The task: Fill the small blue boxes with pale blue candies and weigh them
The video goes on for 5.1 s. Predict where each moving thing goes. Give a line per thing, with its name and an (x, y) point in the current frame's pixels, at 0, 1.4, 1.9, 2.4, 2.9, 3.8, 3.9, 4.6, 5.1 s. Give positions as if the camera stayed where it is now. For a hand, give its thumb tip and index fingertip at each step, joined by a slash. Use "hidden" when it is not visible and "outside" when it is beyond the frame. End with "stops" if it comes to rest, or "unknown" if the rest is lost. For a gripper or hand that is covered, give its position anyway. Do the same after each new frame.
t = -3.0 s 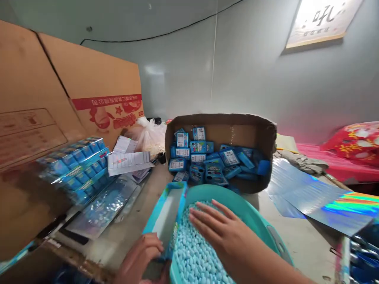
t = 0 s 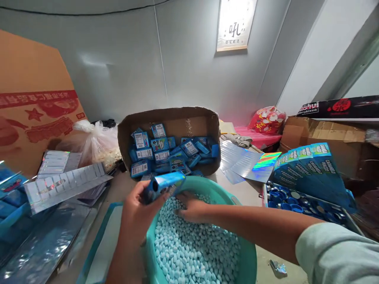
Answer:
small blue candy box: (164, 186) (176, 197) (177, 207) (179, 205) (179, 206) (171, 194) (172, 202) (173, 197) (174, 197)
handful of pale blue candies: hidden (196, 212) (193, 185) (191, 188) (187, 190) (172, 191) hidden hidden hidden
left hand: (164, 188)/(157, 181) (174, 202)/(176, 190) (179, 212)/(182, 199) (181, 214)/(184, 200) (181, 213)/(183, 198) (170, 203)/(171, 197) (173, 205)/(175, 195) (173, 205)/(171, 193) (172, 205)/(170, 195)

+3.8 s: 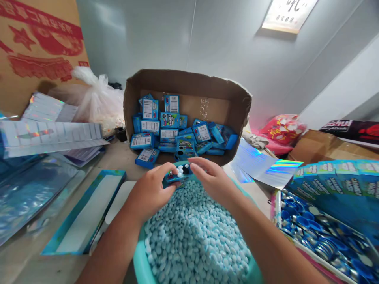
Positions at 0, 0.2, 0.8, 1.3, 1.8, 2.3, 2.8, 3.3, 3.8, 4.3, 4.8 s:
small blue candy box: (178, 174) (178, 183) (180, 178) (180, 178) (173, 169) (173, 171) (180, 180) (189, 196) (188, 196) stops
handful of pale blue candies: hidden hidden hidden hidden hidden hidden (196, 195) (211, 178) (207, 177) (200, 180) (199, 181)
left hand: (175, 183)/(177, 177) (179, 187)/(182, 176) (178, 187)/(177, 173) (176, 186)/(175, 174) (177, 174)/(168, 158) (175, 175)/(161, 150) (177, 186)/(180, 171) (192, 209)/(193, 191) (189, 207)/(191, 188) (188, 205)/(192, 194) (187, 202)/(190, 195)
right hand: (191, 164)/(187, 159) (184, 172)/(181, 172) (192, 173)/(185, 171) (202, 177)/(185, 169) (191, 194)/(191, 191) (175, 260)/(171, 217) (193, 206)/(187, 204) (206, 160)/(208, 164) (207, 161)/(208, 165) (206, 160)/(204, 169) (206, 158)/(203, 169)

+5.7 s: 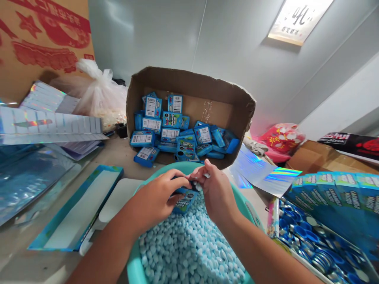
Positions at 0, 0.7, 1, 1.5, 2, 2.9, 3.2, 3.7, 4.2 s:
small blue candy box: (185, 199) (184, 190) (182, 189) (183, 183) (103, 165) (122, 193) stops
left hand: (180, 195)/(192, 193) (182, 198)/(179, 192) (181, 200)/(175, 193) (179, 191)/(185, 173) (102, 159)/(88, 158) (99, 220)/(89, 237) (118, 258)/(120, 246) unknown
right hand: (204, 160)/(199, 176) (197, 161)/(184, 170) (195, 162)/(182, 173) (195, 167)/(193, 175) unknown

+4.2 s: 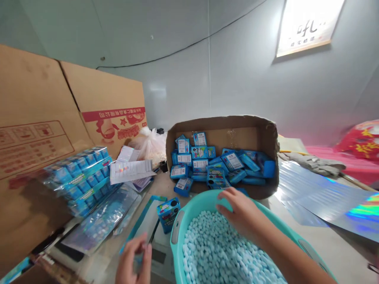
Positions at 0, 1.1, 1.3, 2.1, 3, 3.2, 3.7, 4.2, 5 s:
small blue candy box: (169, 215) (161, 187) (156, 192) (168, 200) (168, 200) (168, 200) (168, 200) (166, 214) (169, 205)
left hand: (149, 235)/(143, 223) (166, 182)/(163, 178) (158, 186)/(159, 184) (163, 190)/(169, 196) (171, 196)/(172, 197) (167, 198)/(168, 194) (157, 193)/(163, 196) (169, 220)/(169, 199) (171, 193)/(168, 194)
right hand: (220, 204)/(219, 201) (242, 200)/(243, 199) (228, 192)/(229, 188) (195, 262)/(201, 262) (206, 264)/(196, 264) (207, 264)/(194, 261) (200, 259)/(197, 270) (205, 269)/(195, 237) (223, 271)/(224, 260)

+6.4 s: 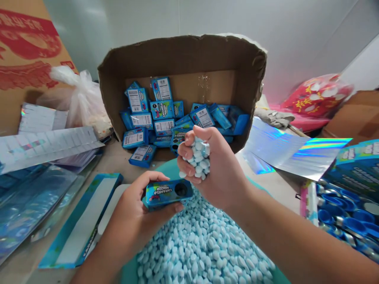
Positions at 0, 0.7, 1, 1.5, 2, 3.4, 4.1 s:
small blue candy box: (168, 193) (171, 197) (169, 198) (174, 199) (172, 200) (171, 198) (166, 197)
handful of pale blue candies: (200, 158) (190, 166) (191, 165) (188, 164) (184, 167) (173, 169) (174, 185)
left hand: (180, 202)/(166, 182) (181, 204)/(171, 184) (181, 205)/(170, 185) (181, 208)/(172, 187) (180, 207)/(166, 191) (178, 205)/(174, 198) (177, 202)/(171, 196)
right hand: (191, 126)/(191, 142) (180, 133)/(178, 154) (182, 131)/(178, 155) (180, 131)/(177, 154) (177, 136)/(174, 155) (166, 144)/(166, 166) (166, 147)/(162, 178)

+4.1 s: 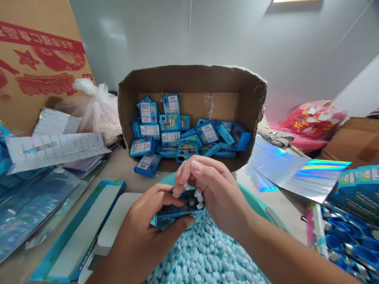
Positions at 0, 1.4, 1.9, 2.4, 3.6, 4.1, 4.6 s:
small blue candy box: (178, 207) (106, 198) (109, 211) (108, 211) (135, 199) (131, 191) (129, 191)
left hand: (187, 214)/(183, 207) (118, 196)/(99, 177) (109, 220)/(110, 197) (63, 176)/(94, 180) (126, 214)/(142, 208) (125, 207)/(141, 202) (123, 205)/(141, 194)
right hand: (189, 160)/(183, 188) (175, 183)/(165, 184) (173, 238)/(166, 215) (180, 228)/(177, 239) unknown

